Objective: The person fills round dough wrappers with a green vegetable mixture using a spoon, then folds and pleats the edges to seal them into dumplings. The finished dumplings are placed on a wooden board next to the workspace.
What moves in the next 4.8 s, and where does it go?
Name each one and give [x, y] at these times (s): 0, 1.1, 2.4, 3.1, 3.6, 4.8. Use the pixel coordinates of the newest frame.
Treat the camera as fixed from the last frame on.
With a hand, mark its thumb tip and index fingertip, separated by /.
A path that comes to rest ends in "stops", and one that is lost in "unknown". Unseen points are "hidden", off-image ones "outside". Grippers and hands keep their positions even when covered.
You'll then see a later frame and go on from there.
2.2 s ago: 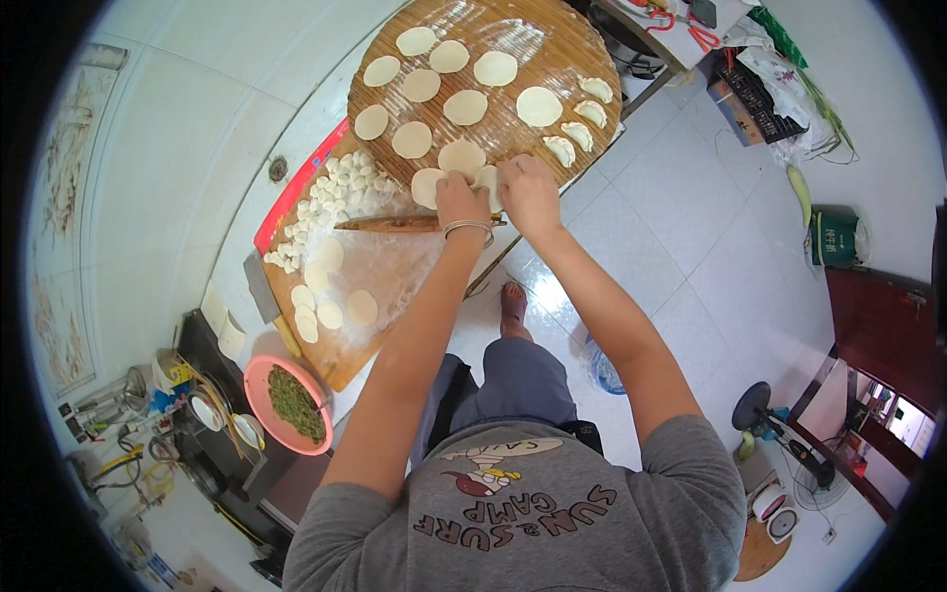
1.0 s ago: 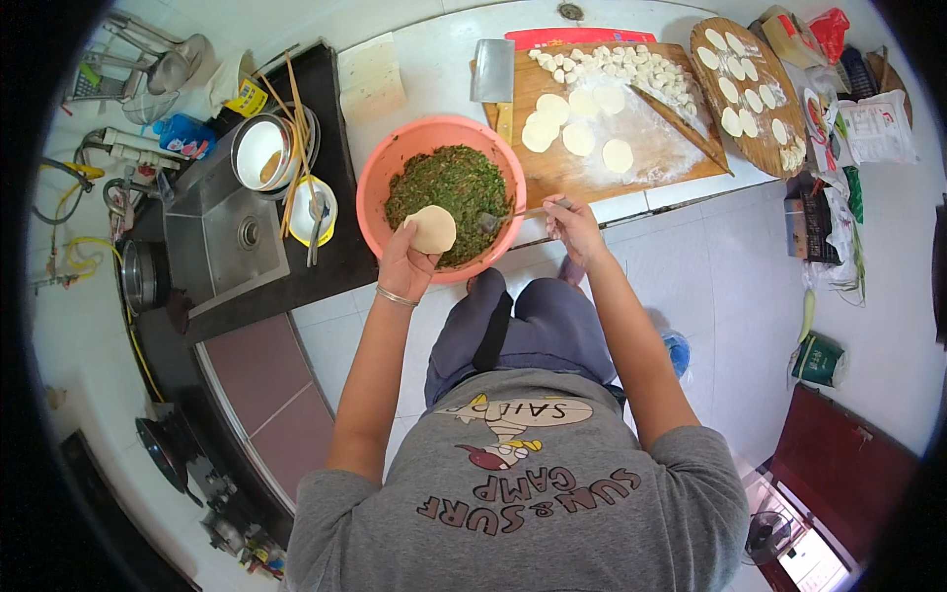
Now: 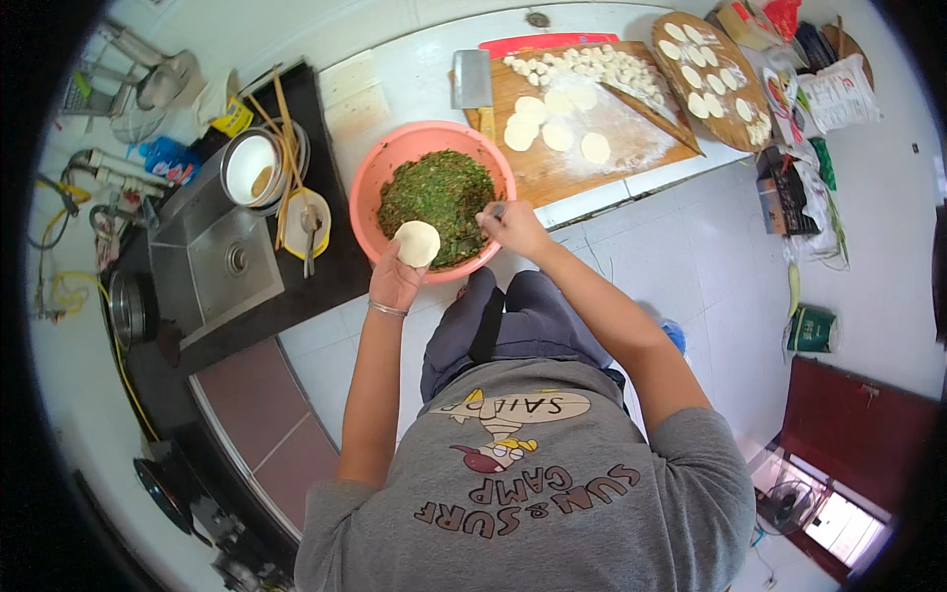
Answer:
round dough wrapper (dumpling): [416, 243] [406, 246] [485, 195] [531, 201] [585, 214] [585, 209]
long metal spoon: [487, 219] [478, 231] [554, 164] [592, 195] [671, 204] [692, 180]
left hand: [393, 240]/[410, 227] [385, 245]/[399, 233] [422, 174]/[484, 166] [461, 167]/[536, 168] [521, 164]/[591, 178] [523, 167]/[592, 177]
right hand: [480, 218]/[486, 226] [481, 227]/[484, 231] [597, 151]/[578, 157] [646, 185]/[626, 189] [727, 187]/[707, 193] [774, 200]/[752, 190]

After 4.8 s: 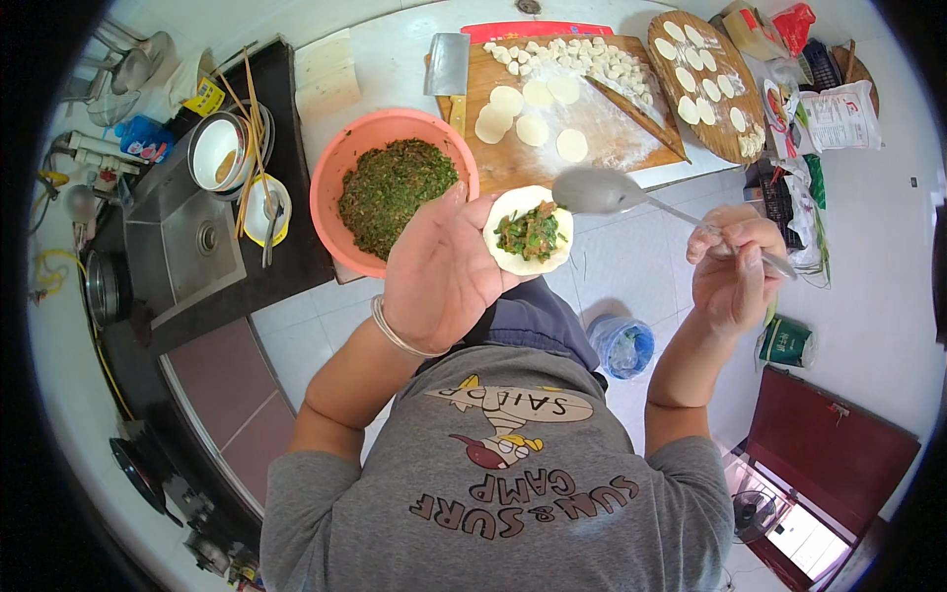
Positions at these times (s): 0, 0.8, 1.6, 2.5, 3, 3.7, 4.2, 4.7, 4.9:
round dough wrapper (dumpling): [528, 231] [533, 240] [663, 549] [474, 238] [455, 227] [449, 218] [366, 242] stops
long metal spoon: [658, 207] [637, 216] [745, 214] [643, 228] [547, 247] [518, 189] [448, 218] [445, 241] [449, 230]
left hand: [459, 183]/[543, 193] [448, 170]/[560, 194] [315, 588]/[638, 531] [347, 185]/[489, 189] [374, 182]/[473, 183] [376, 182]/[462, 181] [325, 232]/[357, 213] stops
right hand: [753, 243]/[729, 228] [727, 214]/[704, 216] [790, 226]/[783, 225] [741, 261]/[713, 248] [618, 255]/[604, 251] [585, 158]/[563, 164] [468, 220]/[463, 216] [450, 244]/[449, 243] [452, 222]/[453, 227]

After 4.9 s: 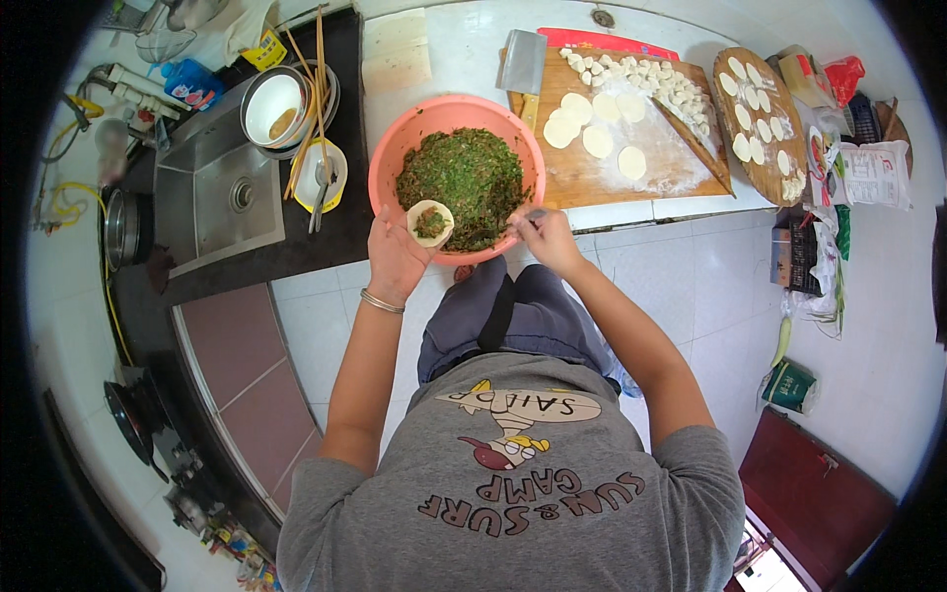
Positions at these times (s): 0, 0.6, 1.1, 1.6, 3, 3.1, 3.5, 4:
round dough wrapper (dumpling): [429, 223] [438, 219] [509, 204] [523, 205] [574, 200] [596, 207] [651, 223] [662, 224]
long metal spoon: [513, 226] [541, 190] [574, 200] [595, 205] hidden hidden [653, 244] [653, 244]
left hand: [389, 207]/[424, 195] [396, 199]/[437, 194] [460, 169]/[516, 173] [478, 166]/[536, 175] [531, 157]/[588, 177] [558, 159]/[612, 184] [643, 182]/[662, 201] [654, 179]/[676, 208]
right hand: [515, 219]/[514, 224] [565, 178]/[552, 186] [602, 197]/[587, 199] [625, 202]/[611, 202] [595, 237]/[603, 219] [607, 244]/[613, 229] [659, 238]/[666, 232] [679, 227]/[687, 219]

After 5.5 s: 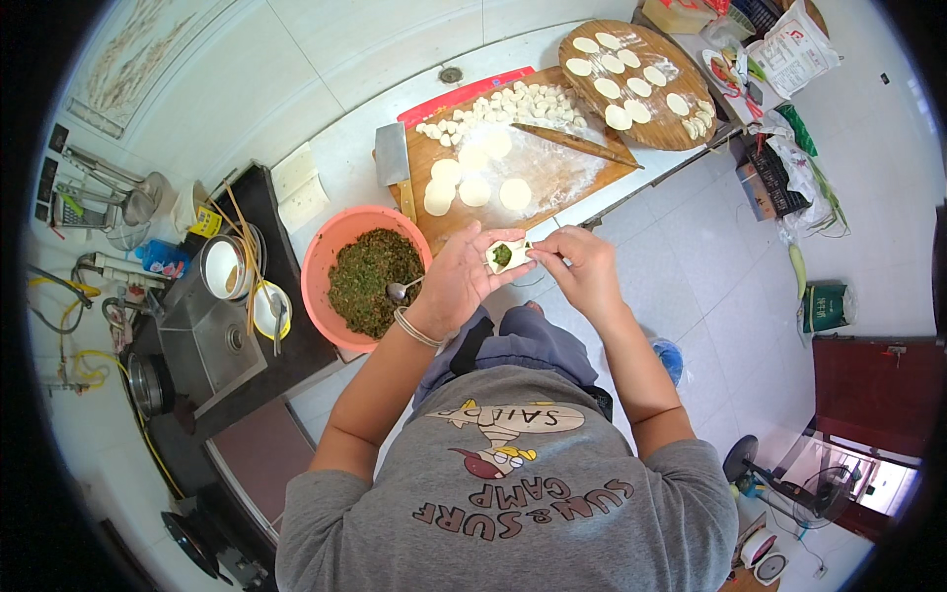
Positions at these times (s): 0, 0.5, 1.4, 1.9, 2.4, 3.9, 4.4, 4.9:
round dough wrapper (dumpling): [506, 256] [510, 258] [520, 247] [525, 252] [526, 256] [536, 280] [539, 277] [516, 231]
left hand: [476, 221]/[523, 235] [480, 222]/[522, 237] [478, 220]/[533, 226] [493, 229]/[540, 233] [495, 232]/[537, 235] [500, 231]/[550, 258] [501, 225]/[549, 251] [458, 206]/[521, 207]

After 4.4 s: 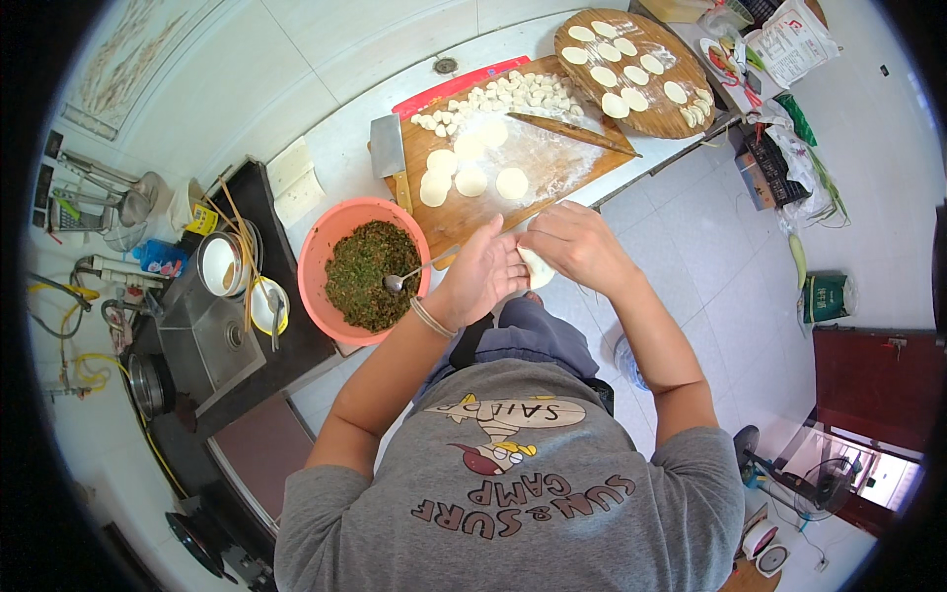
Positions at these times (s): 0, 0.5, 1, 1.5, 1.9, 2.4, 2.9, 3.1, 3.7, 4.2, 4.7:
round dough wrapper (dumpling): [536, 266] [511, 219] [514, 222] [515, 226] [519, 233] [516, 233] [519, 238] [520, 238] [530, 248] [534, 254] [530, 257]
left hand: [496, 214]/[545, 240] [452, 195]/[516, 196] [457, 203]/[519, 199] [459, 204]/[520, 200] [468, 205]/[529, 206] [468, 201]/[529, 210] [480, 205]/[531, 213] [482, 205]/[531, 213] [498, 208]/[545, 219] [512, 216]/[552, 226] [512, 213]/[555, 234]
right hand: [541, 249]/[530, 239] [543, 254]/[534, 240] [543, 248]/[538, 240] [557, 235]/[562, 228] [552, 241]/[550, 235] [553, 237]/[543, 228] [548, 241]/[549, 230] [555, 238]/[549, 227] [562, 242]/[553, 230] [556, 252]/[558, 247] [559, 248]/[548, 239]

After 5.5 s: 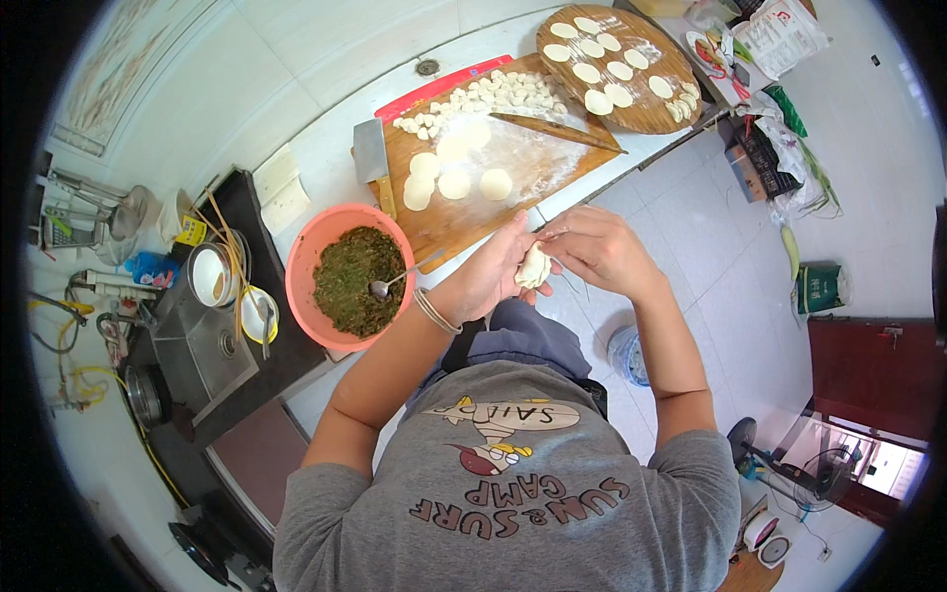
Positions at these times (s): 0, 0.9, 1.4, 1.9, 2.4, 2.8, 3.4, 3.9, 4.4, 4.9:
round dough wrapper (dumpling): [533, 266] [632, 176] [673, 109] stops
long metal spoon: [404, 274] [404, 274] [404, 274] [404, 274] [404, 274] [404, 274] [394, 275] [381, 280] [399, 299] [407, 259]
round dough wrapper: [598, 102] [598, 102] [598, 102] [591, 110] [592, 114] [470, 168] [333, 318] stops
left hand: [518, 210]/[561, 252] [623, 149]/[642, 174] [603, 128]/[595, 141] [583, 115]/[574, 121] [577, 116]/[574, 114] [454, 174]/[461, 163] [324, 324]/[332, 308] [332, 328]/[339, 312] [328, 326]/[336, 311] [321, 316]/[338, 301]
right hand: [558, 257]/[550, 245] [620, 183]/[623, 176] [658, 118]/[663, 112] [631, 112]/[636, 103] [601, 124]/[596, 127] [509, 178]/[502, 184] [400, 279]/[397, 276] [388, 289]/[386, 283] [396, 296]/[395, 295] [414, 245]/[410, 257]

